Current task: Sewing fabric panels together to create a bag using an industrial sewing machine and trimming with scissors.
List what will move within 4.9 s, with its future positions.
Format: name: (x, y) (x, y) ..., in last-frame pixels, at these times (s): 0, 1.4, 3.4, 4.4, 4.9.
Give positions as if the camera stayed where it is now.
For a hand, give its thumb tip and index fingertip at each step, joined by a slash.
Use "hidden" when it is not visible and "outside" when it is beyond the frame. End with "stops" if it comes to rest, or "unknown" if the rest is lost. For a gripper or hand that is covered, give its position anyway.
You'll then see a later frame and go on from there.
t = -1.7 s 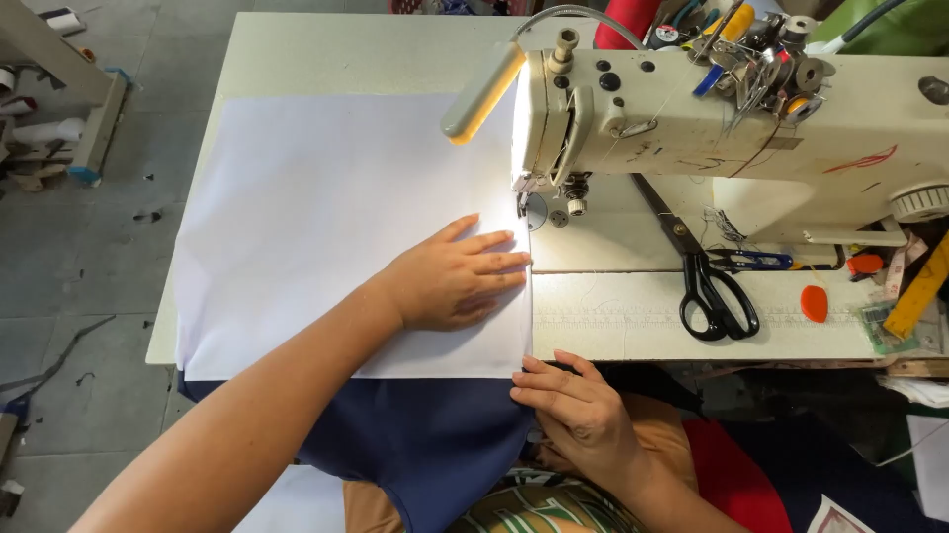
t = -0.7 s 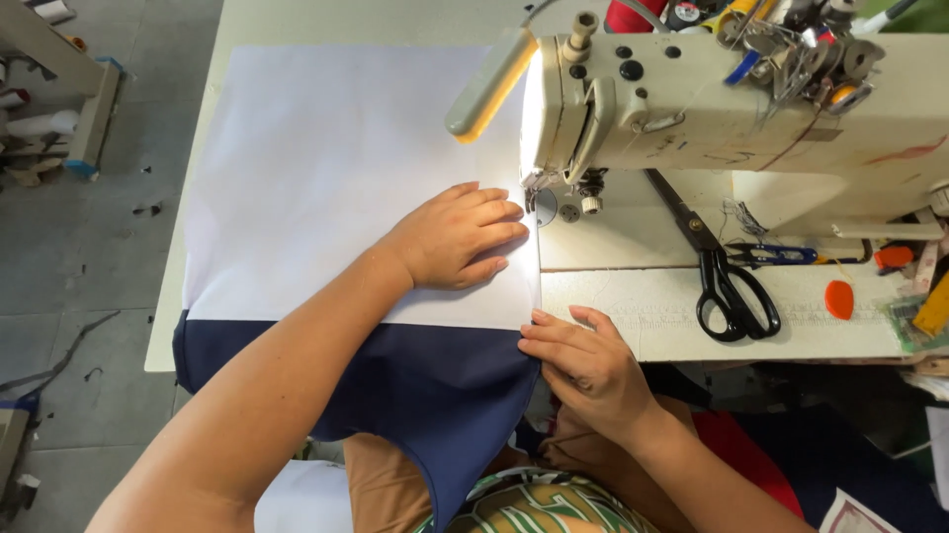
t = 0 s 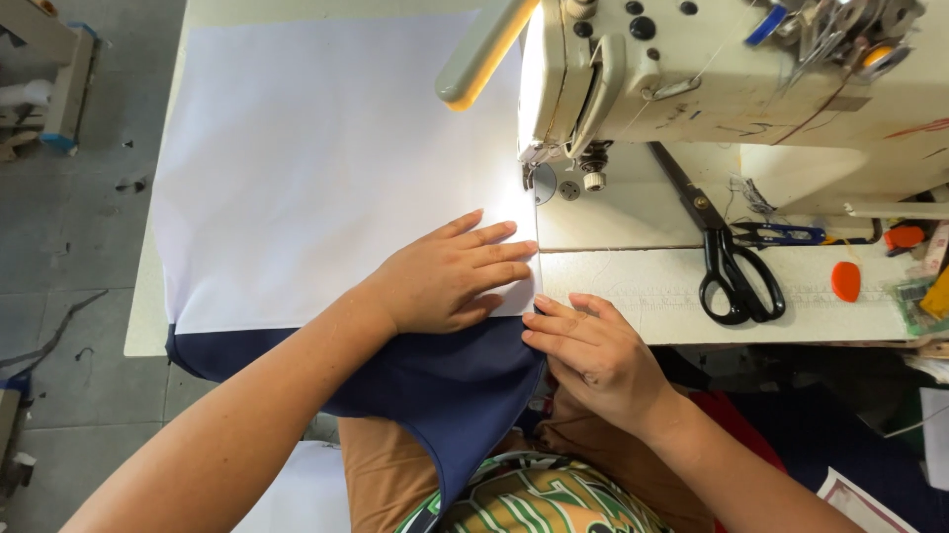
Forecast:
white and navy fabric panel: (348, 222) (361, 187) (334, 213) (295, 234) (300, 235)
left hand: (499, 300)/(536, 269) (502, 232)/(530, 217) (520, 280)/(499, 196) (505, 342)/(503, 289) (504, 340)/(508, 286)
right hand: (542, 346)/(524, 340) (539, 274)/(526, 265) outside/(907, 299) (512, 274)/(556, 270) (522, 263)/(570, 271)

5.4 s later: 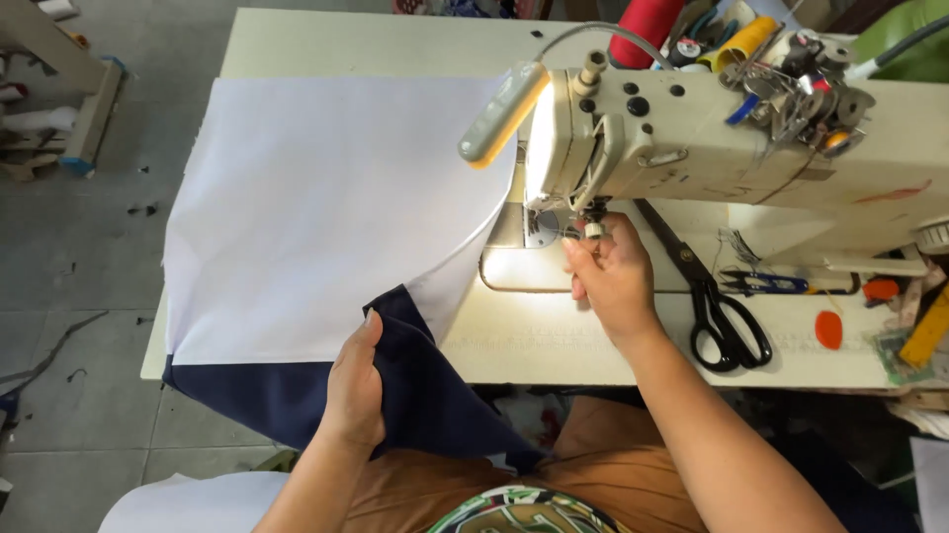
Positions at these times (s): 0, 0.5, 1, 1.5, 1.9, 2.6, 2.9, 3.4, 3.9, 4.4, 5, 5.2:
white and navy fabric panel: (334, 259) (291, 262) (291, 291) (282, 303) (276, 295) (294, 286) (301, 245) (315, 244) (303, 256) (313, 255) (313, 250) (313, 247)
left hand: (373, 320)/(397, 314) (308, 335)/(354, 329) (253, 429)/(314, 424) (338, 307)/(305, 260) (322, 301)/(299, 248) (371, 243)/(362, 217) (435, 260)/(426, 206) (447, 291)/(444, 240) (455, 319)/(448, 295) (464, 315)/(455, 308) (455, 310)/(447, 326) (454, 309)/(447, 330)
right hand: (571, 247)/(591, 232) (578, 264)/(579, 242) (475, 280)/(472, 242) (608, 256)/(600, 254) (472, 292)/(490, 274) (534, 240)/(541, 220) (556, 243)/(553, 240) (581, 253)/(577, 247) (474, 280)/(476, 279) (474, 287)/(485, 281) stops

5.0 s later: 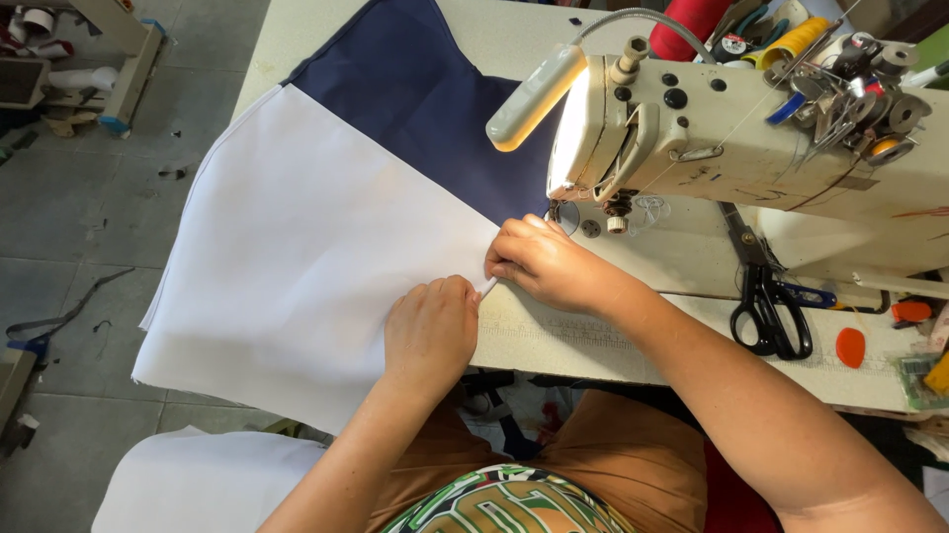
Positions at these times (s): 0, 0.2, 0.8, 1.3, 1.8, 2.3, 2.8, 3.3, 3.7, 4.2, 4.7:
white and navy fabric panel: (338, 222) (338, 219) (352, 216) (394, 244) (391, 244) (389, 233) (389, 221) (383, 219) (386, 221) (384, 220) (410, 216)
left hand: (473, 295)/(463, 310) (472, 293)/(463, 314) (485, 292)/(515, 262) (543, 279)/(553, 245) (546, 272)/(555, 239) (541, 264)/(552, 233) stops
right hand: (489, 273)/(503, 272) (490, 275)/(501, 266) (533, 296)/(509, 284) (578, 216)/(595, 215) (582, 281)/(583, 280) (637, 297)/(631, 299) (850, 296)/(872, 271) (846, 307)/(834, 287) (846, 288)/(854, 267) (579, 201)/(587, 198) outside

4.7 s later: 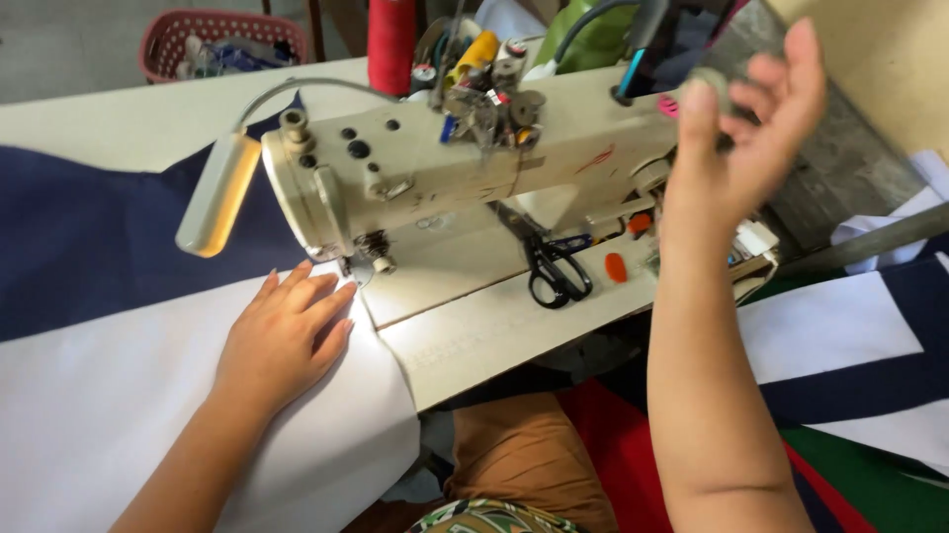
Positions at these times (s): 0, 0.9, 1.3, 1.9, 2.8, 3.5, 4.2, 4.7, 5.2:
white and navy fabric panel: (171, 341) (172, 343) (186, 335) (177, 341) (139, 354) (147, 356) (160, 349) (169, 350) (168, 351)
left hand: (341, 323)/(348, 289) (345, 323)/(349, 291) (361, 314)/(346, 288) (340, 301)/(339, 291) (344, 302)/(345, 290) (346, 309)/(346, 293) (339, 326)/(346, 289) (340, 328)/(344, 287) (390, 361)/(360, 325)
right hand: (689, 92)/(774, 51) (582, 183)/(616, 157) (381, 265)/(366, 251) (324, 240)/(320, 233) (379, 257)/(391, 263) (352, 258)/(352, 267) (464, 465)/(447, 458) (394, 458)/(394, 458) (392, 499)/(415, 506)

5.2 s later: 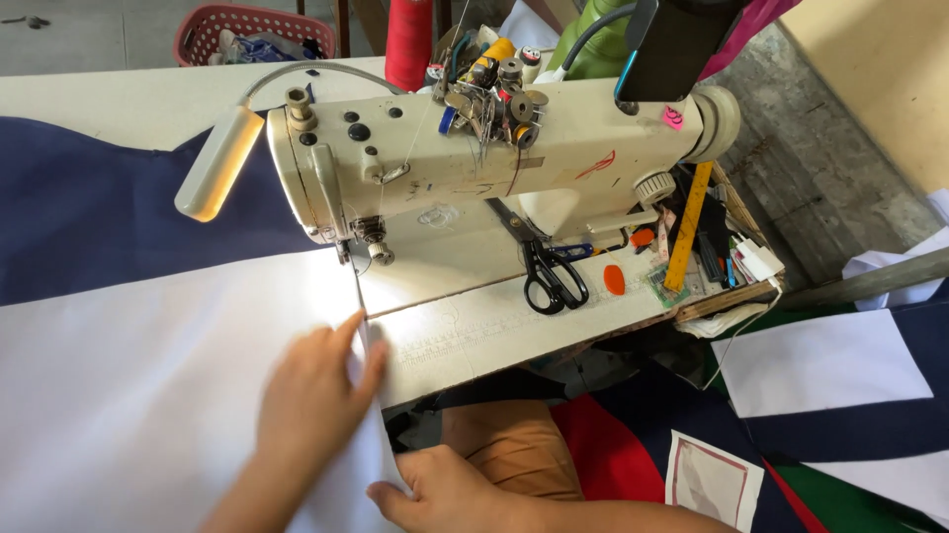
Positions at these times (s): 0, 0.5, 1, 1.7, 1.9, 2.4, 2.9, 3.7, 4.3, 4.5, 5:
white and navy fabric panel: (171, 318) (175, 321) (181, 323) (168, 322) (167, 321) (160, 324) (159, 325) (135, 360) (143, 338) (139, 337) (140, 317)
left hand: (385, 351)/(360, 314) (359, 382)/(352, 336) (348, 378)/(347, 351) (349, 352)/(341, 350) (361, 350)/(343, 355) (358, 351)/(344, 367) (356, 344)/(360, 367) (337, 323)/(329, 325) (333, 325)/(344, 295) (334, 329)/(349, 301) (322, 280)/(331, 255)
right hand: (373, 489)/(396, 500) (431, 311)/(436, 282) (357, 319)/(344, 311) (355, 329)/(349, 327) (353, 327)/(354, 329) (355, 325)/(359, 329) (353, 326)/(357, 323) (359, 343)/(352, 337) (360, 347)/(352, 346) (361, 350)/(352, 347) (358, 303)/(348, 299)

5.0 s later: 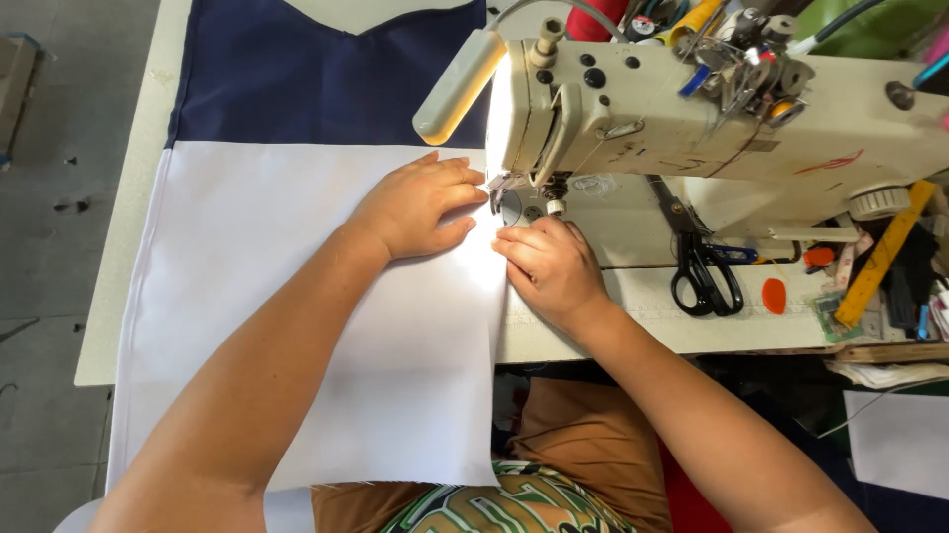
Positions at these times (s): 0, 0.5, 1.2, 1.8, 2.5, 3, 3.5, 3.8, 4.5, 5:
white and navy fabric panel: (319, 222) (320, 236) (318, 242) (314, 239) (317, 247) (314, 247) (314, 246) (320, 245) (314, 244) (316, 210)
left hand: (474, 224)/(483, 201) (509, 327)/(494, 288) (505, 313)/(490, 306) (503, 308)/(486, 322) (497, 306)/(487, 325) (501, 311)/(486, 322) (498, 307)/(492, 328) (497, 310)/(489, 327) (475, 296)/(494, 266) (476, 269)/(490, 255)
right hand: (506, 255)/(497, 248) (506, 261)/(496, 258) (499, 295)/(499, 286) (494, 299)/(507, 286) (505, 297)/(497, 294) (495, 304)/(507, 293) (506, 303)/(502, 298) (510, 299)/(508, 301) (510, 312)/(501, 309) (507, 282)/(498, 277)

